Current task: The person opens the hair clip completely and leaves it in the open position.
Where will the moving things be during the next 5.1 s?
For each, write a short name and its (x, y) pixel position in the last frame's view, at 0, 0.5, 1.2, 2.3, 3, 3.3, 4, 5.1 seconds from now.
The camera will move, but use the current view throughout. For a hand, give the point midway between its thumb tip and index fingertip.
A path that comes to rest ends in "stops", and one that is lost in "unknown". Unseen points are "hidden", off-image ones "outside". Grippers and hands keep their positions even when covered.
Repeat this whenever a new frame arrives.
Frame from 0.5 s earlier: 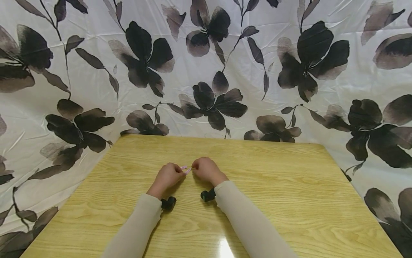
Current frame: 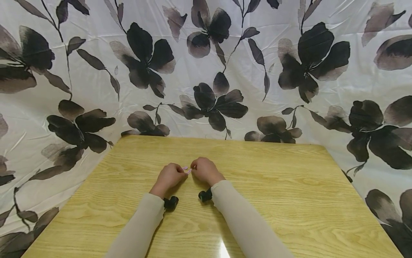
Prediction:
pink hair clip: (189, 172) (189, 172) (190, 172) (199, 168) (208, 167) (211, 168) (213, 169) (215, 170)
left hand: (180, 174) (179, 174) (181, 172) (190, 167) (197, 166) (200, 167) (205, 168) (207, 168)
right hand: (186, 168) (187, 169) (189, 171) (197, 167) (205, 168) (208, 169) (211, 170) (213, 169)

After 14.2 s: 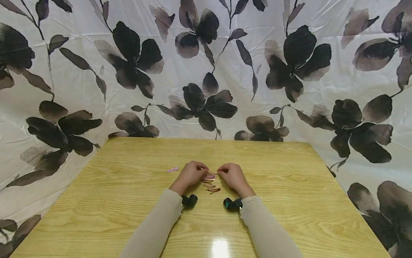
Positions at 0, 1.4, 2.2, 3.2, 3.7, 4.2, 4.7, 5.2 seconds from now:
left hand: (202, 169) (179, 163) (166, 163) (162, 169) (163, 169) (162, 172) stops
right hand: (211, 170) (200, 163) (188, 162) (176, 166) (173, 168) stops

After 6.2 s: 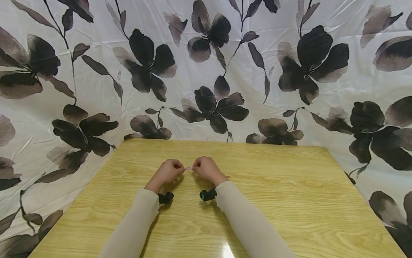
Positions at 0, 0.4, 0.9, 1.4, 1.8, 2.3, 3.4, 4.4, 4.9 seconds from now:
pink hair clip: (189, 168) (192, 167) (197, 166) (202, 166) (207, 167) (210, 170) (214, 174) stops
left hand: (179, 169) (183, 167) (188, 166) (194, 166) (198, 167) (202, 170) (206, 173) stops
right hand: (187, 168) (190, 167) (195, 165) (200, 165) (204, 167) (209, 170) (213, 174) stops

